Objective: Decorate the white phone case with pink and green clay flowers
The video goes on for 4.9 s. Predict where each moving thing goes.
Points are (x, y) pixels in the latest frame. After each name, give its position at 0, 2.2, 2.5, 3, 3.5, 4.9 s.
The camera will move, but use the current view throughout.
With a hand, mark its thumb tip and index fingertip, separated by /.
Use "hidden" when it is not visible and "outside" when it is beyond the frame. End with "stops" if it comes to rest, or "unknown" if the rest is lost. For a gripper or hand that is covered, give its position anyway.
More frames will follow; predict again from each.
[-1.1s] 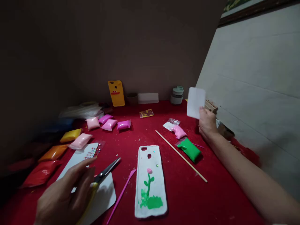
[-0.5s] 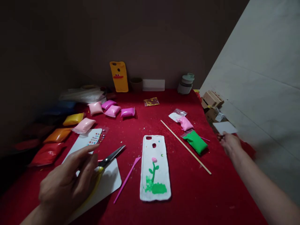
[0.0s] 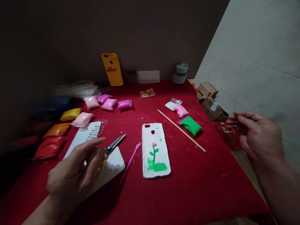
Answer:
small bag of pink clay: (181, 111) (181, 111) (181, 110) (183, 120) (180, 187) (182, 204)
right hand: (234, 119)/(235, 116) (191, 123)/(190, 119) (180, 113)/(184, 107) (184, 127)/(185, 104) (189, 195)/(180, 175) (192, 210)/(183, 189)

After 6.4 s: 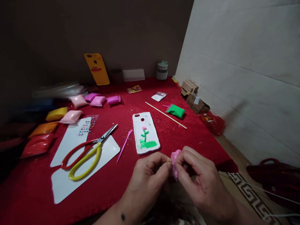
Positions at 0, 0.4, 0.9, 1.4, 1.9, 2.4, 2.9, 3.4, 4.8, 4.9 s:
small bag of pink clay: (176, 162) (176, 160) (174, 159) (174, 156) (171, 157) (171, 158) (171, 158) (172, 158) (173, 160) (173, 160)
left hand: (174, 161)/(174, 173) (173, 158)/(171, 169) (168, 155)/(166, 165) (174, 158)/(171, 163) (164, 161)/(167, 149) (165, 160)/(164, 151) (163, 159)/(164, 158) (165, 164)/(171, 161) (167, 160)/(168, 165) (166, 161)/(169, 165)
right hand: (179, 162)/(179, 175) (181, 159)/(185, 173) (181, 156)/(183, 167) (178, 155)/(177, 162) (178, 158)/(175, 165) (178, 159)/(175, 165) stops

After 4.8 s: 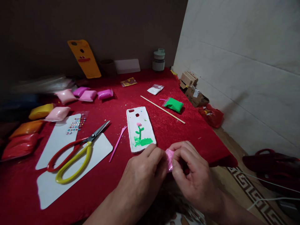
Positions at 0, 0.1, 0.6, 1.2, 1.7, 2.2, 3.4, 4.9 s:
small bag of pink clay: (169, 159) (169, 159) (169, 158) (169, 159) (172, 159) (175, 161) (170, 169) (171, 119)
tiny piece of pink clay: hidden hidden hidden (158, 157) (154, 158) (157, 151) hidden (150, 141)
left hand: (163, 159)/(164, 164) (162, 160)/(165, 164) (166, 161)/(165, 165) (154, 148)/(159, 159) (152, 152)/(156, 157) (165, 160)/(160, 153) (168, 159)/(154, 149) (150, 160)/(152, 143)
right hand: (175, 157)/(174, 166) (175, 157)/(173, 165) (175, 157)/(173, 165) (176, 157)/(175, 166) (181, 158)/(176, 163) (178, 154)/(180, 153) (175, 157)/(177, 167) (152, 138)/(150, 145)

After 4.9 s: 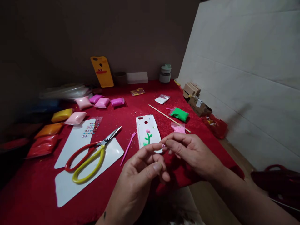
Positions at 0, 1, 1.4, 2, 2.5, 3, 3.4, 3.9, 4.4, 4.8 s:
tiny piece of pink clay: (163, 146) (167, 145) (166, 146) (163, 143) (149, 129) (151, 130) (152, 130) (154, 130) stops
left hand: (163, 163)/(164, 148) (150, 163)/(152, 159) (149, 164)/(151, 162) (149, 166)/(147, 171) (135, 123)/(136, 120) (136, 127)/(138, 127) (136, 127)/(138, 127) (137, 129)/(139, 129) stops
right hand: (165, 143)/(162, 149) (166, 144)/(162, 145) (166, 145)/(163, 148) (162, 137)/(162, 148) (146, 124)/(144, 131) (150, 131)/(147, 130) (151, 129)/(150, 130) (152, 133)/(152, 129) (153, 126)/(152, 128) (154, 128)/(152, 126)

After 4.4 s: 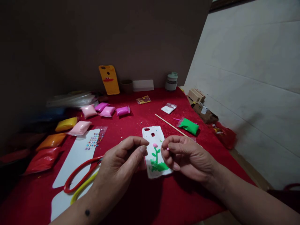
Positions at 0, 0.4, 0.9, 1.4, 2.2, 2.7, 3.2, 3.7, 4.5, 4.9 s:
tiny piece of pink clay: (168, 149) (167, 148) (167, 147) (169, 146) (163, 157) (160, 156) (158, 155) (159, 153) (163, 149) (164, 153)
left hand: (147, 147)/(150, 147) (148, 148)/(151, 147) (149, 148)/(150, 147) (149, 147)/(150, 148) (160, 161)/(161, 155) (157, 159)/(164, 156) (157, 157)/(162, 152) (153, 153)/(149, 158) (152, 148)/(151, 152) (151, 148)/(150, 153)
right hand: (166, 146)/(164, 147) (167, 149)/(164, 145) (167, 147)/(163, 143) (166, 140)/(166, 146) (160, 151)/(162, 159) (160, 148)/(162, 158) (158, 152)/(161, 157) (159, 152)/(160, 154) (163, 153)/(163, 149) (161, 158)/(164, 152)

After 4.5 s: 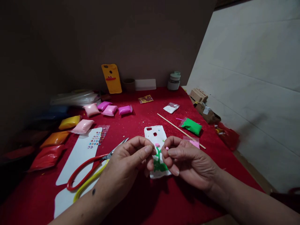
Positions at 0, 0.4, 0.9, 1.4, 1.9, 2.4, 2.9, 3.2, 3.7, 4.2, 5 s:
tiny piece of pink clay: (167, 149) (167, 153) (167, 150) (168, 149) (168, 147) (172, 147) stops
right hand: (167, 153)/(167, 149) (165, 158)/(168, 152) (165, 151)/(167, 149) (167, 150)/(165, 149) (167, 151)/(166, 146) (172, 146)/(169, 146) (171, 144)/(166, 146) (171, 143)/(167, 146) (172, 142)/(171, 148) (169, 141)/(170, 149) (170, 144)/(169, 147)

